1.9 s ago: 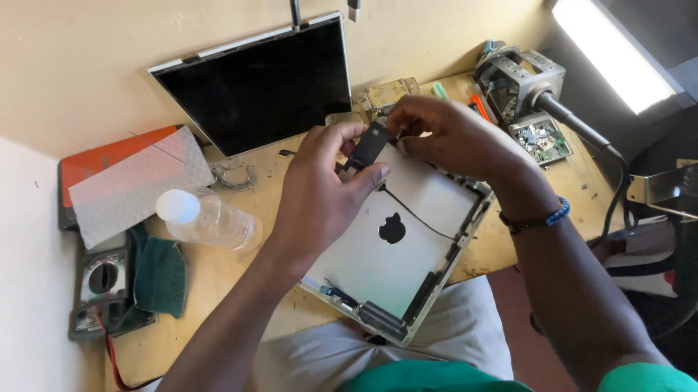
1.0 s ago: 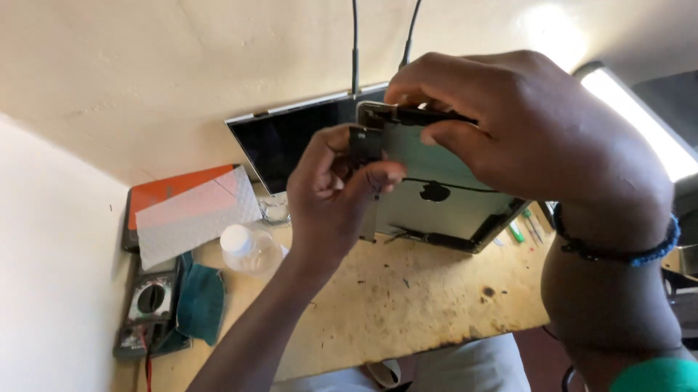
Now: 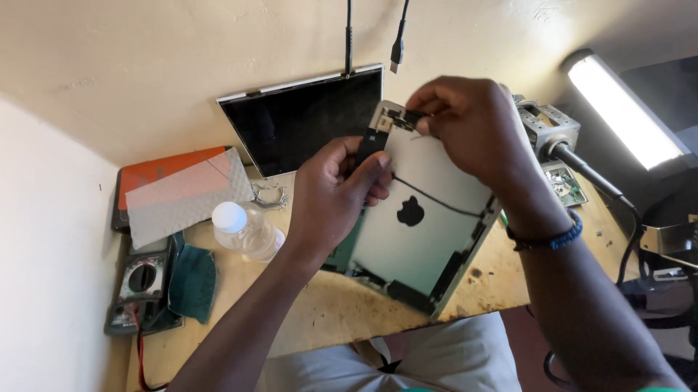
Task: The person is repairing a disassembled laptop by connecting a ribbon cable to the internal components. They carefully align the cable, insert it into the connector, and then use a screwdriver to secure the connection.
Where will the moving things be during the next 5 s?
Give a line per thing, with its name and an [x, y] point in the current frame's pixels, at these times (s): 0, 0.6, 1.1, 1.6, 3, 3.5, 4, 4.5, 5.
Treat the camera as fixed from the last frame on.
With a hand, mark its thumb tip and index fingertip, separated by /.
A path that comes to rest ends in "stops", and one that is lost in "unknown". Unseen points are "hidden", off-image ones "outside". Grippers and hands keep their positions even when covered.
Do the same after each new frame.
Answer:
silver tablet back housing: [414, 212] [394, 270] [382, 284] [370, 285] [372, 277] stops
narrow black logic board: [370, 148] [390, 193] [399, 215] [408, 231] [414, 218] [399, 217] [397, 222] [402, 224] [405, 225]
left hand: [384, 155]/[384, 158] [402, 201]/[397, 190] [408, 225]/[399, 208] [412, 243]/[406, 220] [415, 226]/[407, 209] [403, 227]/[397, 205] [404, 229]/[397, 211] [402, 235]/[399, 216] [402, 235]/[401, 218]
right hand: [420, 124]/[408, 113] [432, 201]/[425, 190] [425, 213]/[416, 198] [447, 190]/[437, 187] [438, 214]/[437, 211] [415, 210]/[419, 207] [413, 214]/[412, 212] [414, 215]/[414, 212] [418, 217]/[416, 212]

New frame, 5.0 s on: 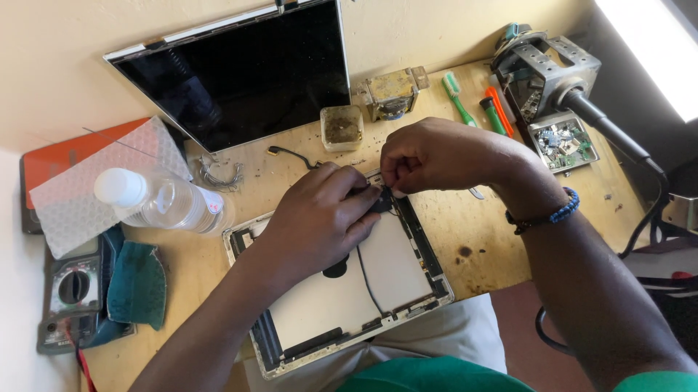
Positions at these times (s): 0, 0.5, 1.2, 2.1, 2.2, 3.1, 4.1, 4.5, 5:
right hand: [396, 192]/[394, 184] [397, 193]/[395, 185] [396, 194]/[395, 187] [396, 196]/[396, 187] [396, 197]/[398, 186] [395, 212]/[401, 191] stops

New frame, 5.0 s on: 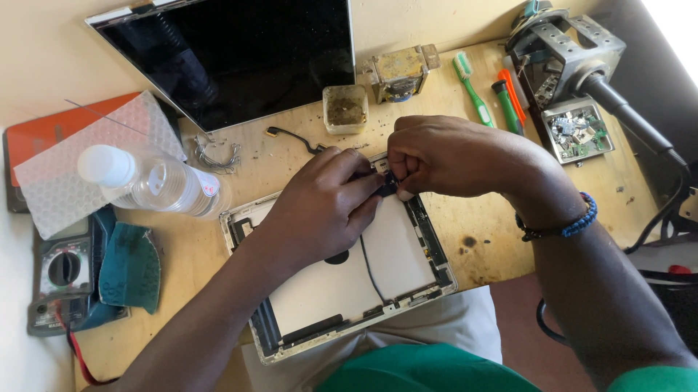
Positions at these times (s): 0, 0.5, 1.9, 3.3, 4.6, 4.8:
narrow black logic board: [385, 186] [386, 186] [377, 190] [344, 197] [347, 192] [348, 191]
left hand: [380, 196]/[380, 180] [377, 194]/[381, 185] [384, 210]/[378, 181] [287, 222]/[300, 203] [338, 210]/[335, 183] [338, 207]/[330, 185]

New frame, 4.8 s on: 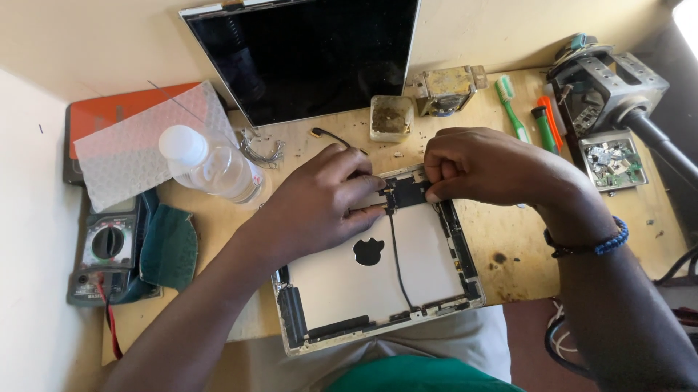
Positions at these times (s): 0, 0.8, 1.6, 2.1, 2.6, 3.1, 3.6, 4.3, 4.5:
left hand: [382, 209]/[376, 188] [388, 226]/[376, 223] [372, 213]/[368, 194] [373, 217]/[372, 195] [371, 217]/[373, 199] [372, 221]/[369, 204] [371, 224]/[378, 196] [374, 225]/[395, 208] [373, 225]/[395, 210]
right hand: [433, 197]/[443, 185] [429, 198]/[445, 183] [429, 197]/[443, 186] [433, 196]/[442, 188] [433, 196]/[442, 188] [420, 195]/[443, 185] [421, 198]/[443, 187] [421, 195]/[441, 187] [416, 192]/[445, 184]

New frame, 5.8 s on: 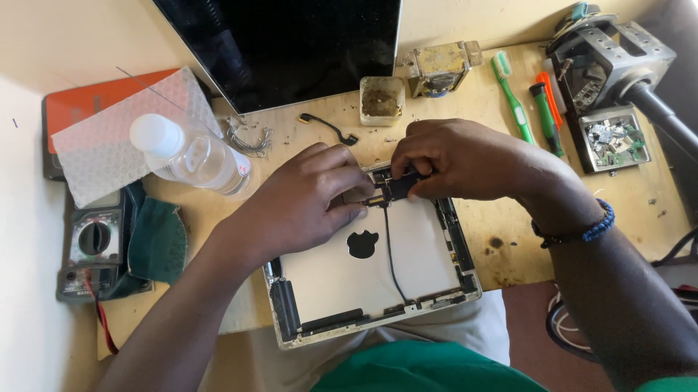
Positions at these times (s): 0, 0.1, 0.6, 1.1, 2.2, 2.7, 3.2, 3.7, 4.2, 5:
narrow black logic board: [387, 191] [388, 190] [387, 187] [385, 184] [386, 191] [394, 189] [393, 192] [395, 193] [413, 188] [416, 189]
left hand: [363, 211]/[368, 195] [362, 212]/[367, 194] [370, 210]/[360, 191] [366, 200]/[362, 185] [364, 210]/[365, 187] [370, 214]/[378, 190] [365, 233]/[381, 233] [367, 220]/[385, 222] [389, 208]/[399, 198] [394, 208]/[399, 194]
right hand: [414, 196]/[395, 177] [412, 195]/[396, 177] [414, 199]/[401, 175] [413, 197]/[408, 171] [422, 184]/[412, 176] [421, 178]/[409, 176] [420, 180]/[409, 178] [422, 181]/[411, 180] [429, 172]/[411, 168] [435, 161]/[429, 154]

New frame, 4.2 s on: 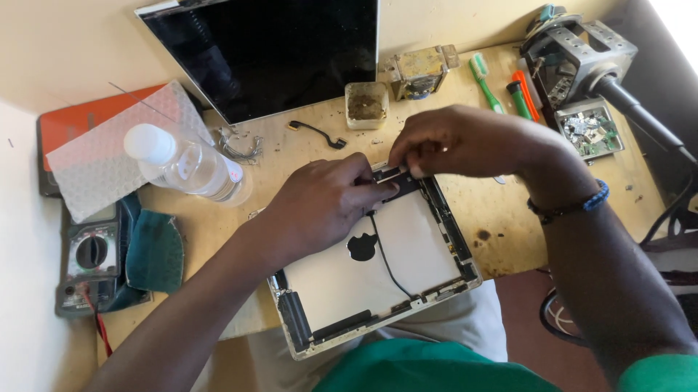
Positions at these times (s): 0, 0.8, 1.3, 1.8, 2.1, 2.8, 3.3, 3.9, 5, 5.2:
narrow black logic board: [400, 185] [403, 186] [404, 185] [406, 185] [406, 184] [406, 184] [408, 185] [416, 188] [411, 191] [411, 191]
green and black screwdriver: [520, 101] [520, 101] [520, 101] [520, 101] [520, 101] [520, 101] [520, 101] [520, 101] [466, 67] [448, 74]
left hand: [379, 205]/[388, 195] [383, 205]/[387, 192] [390, 203]/[389, 189] [400, 200]/[396, 194] [398, 199]/[398, 194] [398, 202]/[400, 194] [399, 201]/[399, 195] [405, 206]/[405, 196] stops
right hand: [415, 169]/[398, 167] [421, 159]/[415, 152] [423, 174]/[419, 163] [419, 172]/[421, 162] [418, 172]/[420, 160] [418, 172]/[421, 159] [416, 170]/[419, 156] [525, 92]/[516, 94] [478, 48]/[453, 68] [449, 55]/[436, 51]

